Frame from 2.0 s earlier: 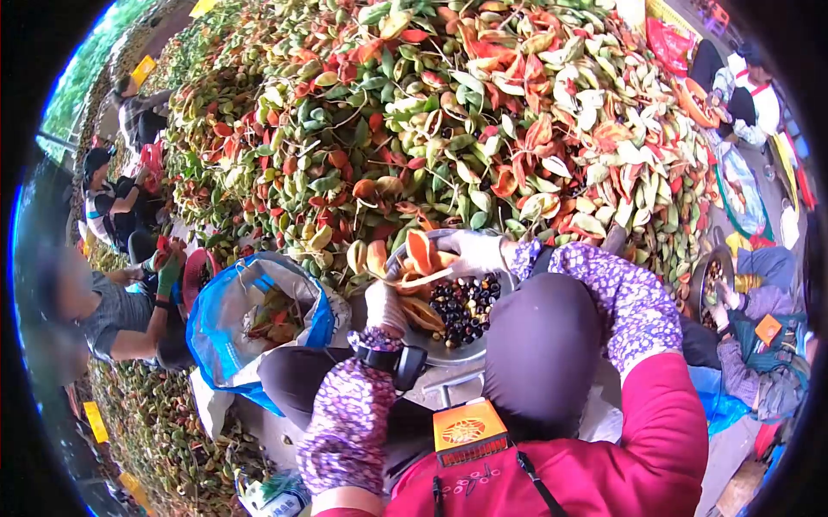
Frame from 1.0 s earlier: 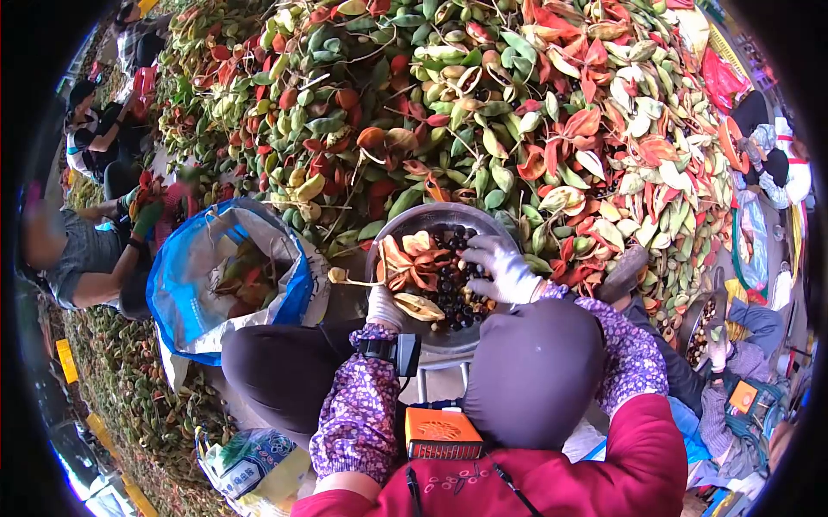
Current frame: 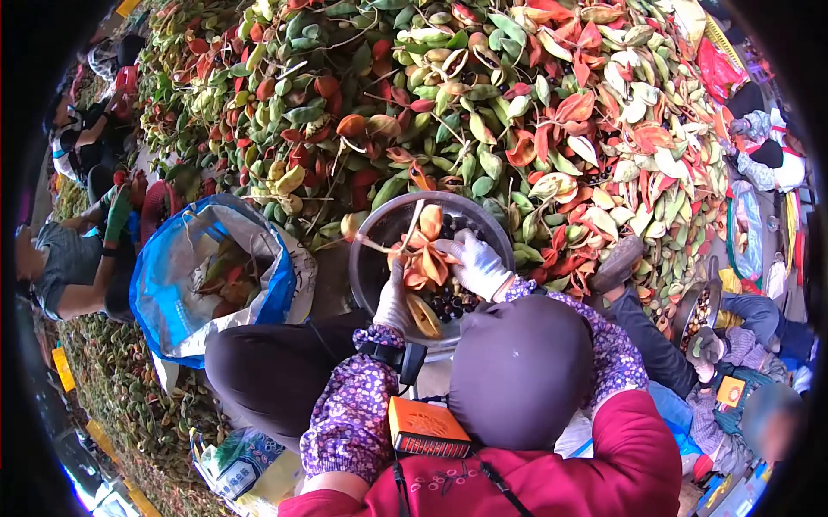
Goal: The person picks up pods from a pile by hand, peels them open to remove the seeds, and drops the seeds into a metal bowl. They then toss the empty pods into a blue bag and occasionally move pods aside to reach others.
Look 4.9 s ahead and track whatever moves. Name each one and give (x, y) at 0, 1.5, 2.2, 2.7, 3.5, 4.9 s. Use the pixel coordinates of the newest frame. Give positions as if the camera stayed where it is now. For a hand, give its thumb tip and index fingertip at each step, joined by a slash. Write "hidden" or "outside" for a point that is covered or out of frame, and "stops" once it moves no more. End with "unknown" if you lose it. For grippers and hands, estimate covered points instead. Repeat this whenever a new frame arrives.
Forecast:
cluster of open orange pods on a stem: (423, 258) (417, 252) (429, 252) (423, 252) (332, 409) (369, 268)
left hand: (400, 260)/(421, 260) (426, 274)/(428, 272) (410, 250)/(417, 253) (406, 260)/(418, 245) (295, 349)/(322, 314) (375, 269)/(378, 225)
right hand: (454, 263)/(436, 245) (433, 267)/(428, 254) (449, 249)/(445, 232) (488, 267)/(469, 264) (383, 506)/(379, 465) (385, 336)/(388, 308)

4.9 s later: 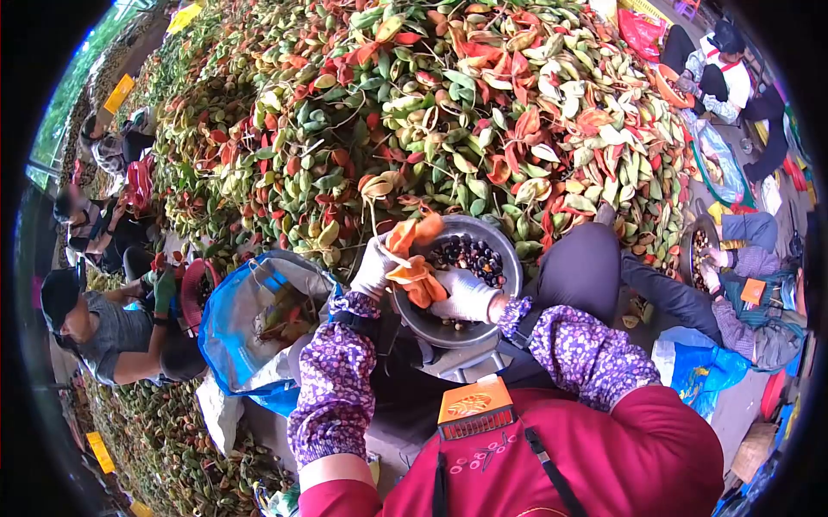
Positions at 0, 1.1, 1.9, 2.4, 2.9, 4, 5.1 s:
cluster of open orange pods on a stem: (411, 258) (416, 304) (443, 291) (434, 293) (447, 290) (167, 237) (275, 327)
left hand: (416, 256)/(411, 230) (454, 273)/(467, 251) (437, 255)/(451, 246) (441, 275)/(445, 256) (446, 263)/(448, 252) (148, 225)/(146, 218) (341, 310)/(323, 308)
right hand: (432, 308)/(430, 289) (479, 215)/(477, 186) (460, 257)/(454, 237) (447, 267)/(433, 248) (445, 241)/(443, 235) (456, 267)/(454, 266) (454, 286)/(457, 284)

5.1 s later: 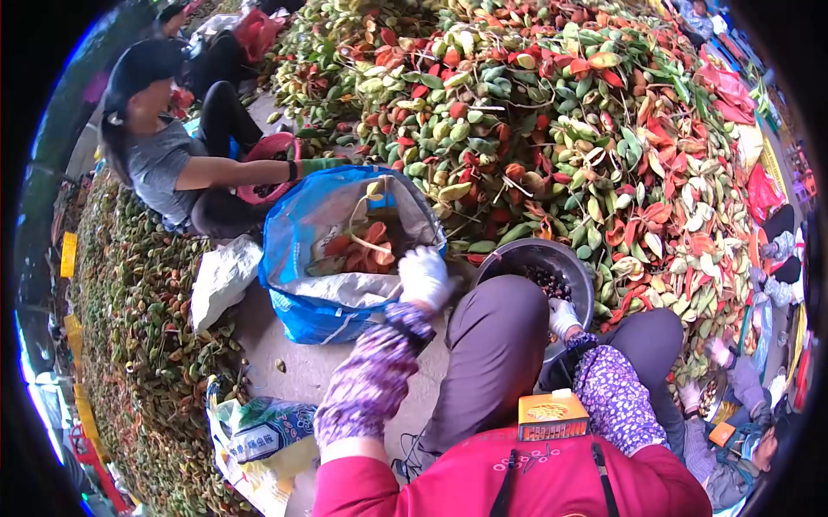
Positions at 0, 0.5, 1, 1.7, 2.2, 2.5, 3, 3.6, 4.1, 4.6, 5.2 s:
cluster of open orange pods on a stem: (365, 246) (333, 271) (382, 227) (397, 262) (414, 245) (424, 235) hidden hidden hidden hidden hidden
blue woven bag: (349, 252) (312, 274) (381, 249) (359, 269) (372, 193) (373, 225) (361, 229) stops
orange-red split pod: hidden hidden hidden hidden hidden hidden hidden (556, 238) (605, 239) (573, 258) (568, 261)
left hand: (446, 270)/(427, 257) (443, 281)/(436, 265) (286, 254)/(253, 245) (237, 288)/(208, 279) (445, 149)/(425, 134) (441, 278)/(426, 248) (613, 131)/(598, 120) (551, 224)/(555, 223) (598, 230)/(593, 233) (563, 268)/(565, 270) (560, 273)/(558, 275)
right hand: (543, 308)/(543, 307) (549, 307)/(549, 307) (548, 309)/(547, 305) (548, 305)/(544, 303) (556, 308)/(555, 303) (557, 311)/(555, 307) (663, 257)/(660, 247) (608, 272)/(605, 266) (605, 248)/(603, 253) (581, 283)/(590, 263) (571, 294)/(566, 275)

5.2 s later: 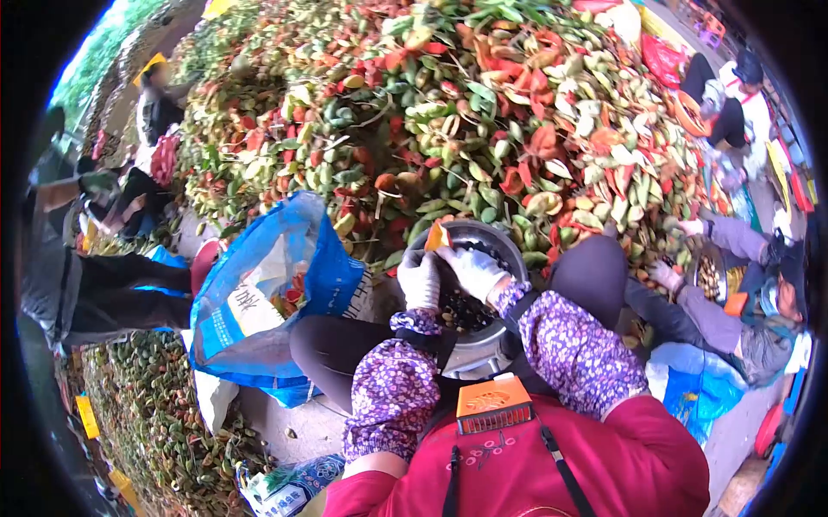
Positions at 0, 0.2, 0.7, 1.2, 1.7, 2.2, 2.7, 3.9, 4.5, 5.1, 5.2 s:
orange-red split pod: (436, 238) (426, 241) (362, 221) (307, 223) (302, 215) (302, 215) hidden hidden hidden hidden hidden
small yellow-green pod: hidden hidden hidden hidden hidden (463, 216) (419, 204) hidden hidden hidden hidden
pale yellow pod: hidden hidden hidden hidden hidden hidden hidden hidden (537, 200) (478, 239) (468, 251)
left hand: (430, 252)/(432, 254) (420, 255)/(423, 256) (360, 228)/(363, 230) (293, 229)/(297, 230) (283, 279)/(278, 263) (268, 255)/(271, 265) (427, 211)/(417, 204) (412, 232)/(418, 242) (458, 266)/(461, 268) (464, 232)/(478, 238) (454, 240)/(468, 249)
right hand: (453, 265)/(440, 251) (442, 265)/(434, 254) (427, 247)/(421, 239) (455, 239)/(458, 240) (463, 217)/(464, 210) (459, 216)/(465, 212) (429, 195)/(425, 188) (479, 247)/(471, 229) (549, 202)/(542, 190) (494, 253)/(484, 237) (482, 267)/(469, 249)

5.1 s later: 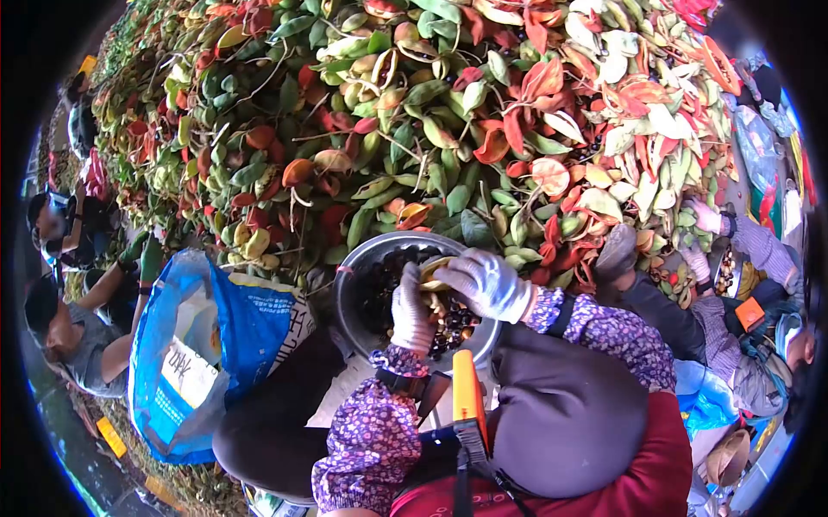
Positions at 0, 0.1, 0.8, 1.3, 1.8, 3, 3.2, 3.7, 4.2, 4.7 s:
pale yellow pod: (435, 273) (420, 290) (419, 316) (415, 315) (172, 356) hidden hidden hidden hidden hidden
bunch of green pods: hidden hidden hidden hidden (528, 226) (521, 222) (525, 215) (519, 192) (514, 247) (514, 247)
left hand: (411, 265)/(436, 263) (396, 279)/(422, 281) (404, 307)/(412, 306) (395, 306)/(409, 306) (148, 366)/(151, 352) (473, 323)/(465, 308) (458, 308)/(449, 297) (475, 271)/(480, 265) (441, 271)/(446, 267) (437, 276)/(443, 273)
right hand: (460, 292)/(443, 273) (443, 311)/(421, 289) (438, 324)/(426, 313) (424, 331)/(424, 310) (480, 266)/(473, 257) (532, 224)/(535, 205) (546, 228)/(548, 201) (544, 243)/(547, 214) (537, 198)/(537, 181) (561, 163)/(568, 152)

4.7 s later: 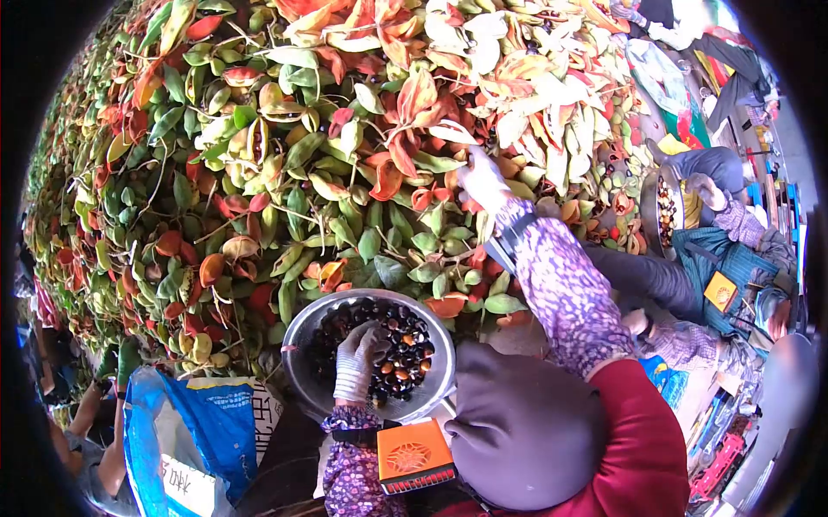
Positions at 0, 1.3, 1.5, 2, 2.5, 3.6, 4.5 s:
golden yellow pod: (468, 160) (375, 319) (373, 326) (361, 333) (338, 349) (384, 356) (208, 436)
left hand: (371, 331)/(376, 324) (324, 320)/(347, 309) (320, 324)/(341, 311) (318, 335)/(336, 323) (306, 348)/(312, 339) (346, 331)/(356, 320) (344, 345)/(357, 338)
right hand: (458, 172)/(463, 157) (361, 328)/(354, 326) (357, 353)/(341, 323) (356, 343)/(347, 330) (376, 362)/(370, 350) (421, 235)/(426, 225) (399, 196)/(392, 174)

